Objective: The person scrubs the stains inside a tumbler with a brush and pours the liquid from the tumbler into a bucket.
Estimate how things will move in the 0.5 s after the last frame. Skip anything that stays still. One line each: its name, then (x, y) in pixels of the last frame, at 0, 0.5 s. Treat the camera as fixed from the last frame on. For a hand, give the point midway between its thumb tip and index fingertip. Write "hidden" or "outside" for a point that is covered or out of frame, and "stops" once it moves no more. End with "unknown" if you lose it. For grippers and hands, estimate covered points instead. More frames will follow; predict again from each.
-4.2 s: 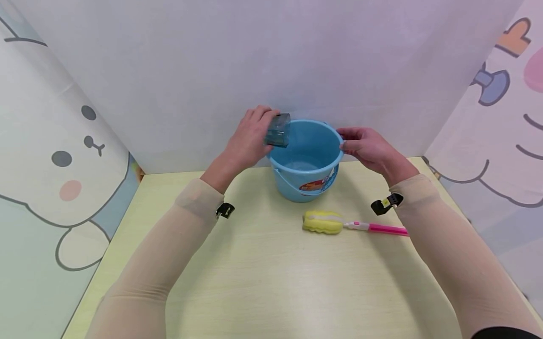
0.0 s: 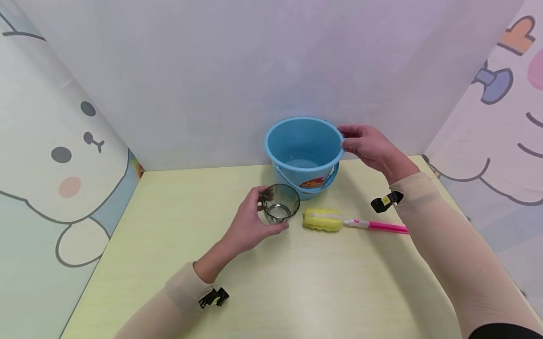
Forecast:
smoky gray glass tumbler: (279, 204) (290, 222)
left hand: (280, 208) (291, 227)

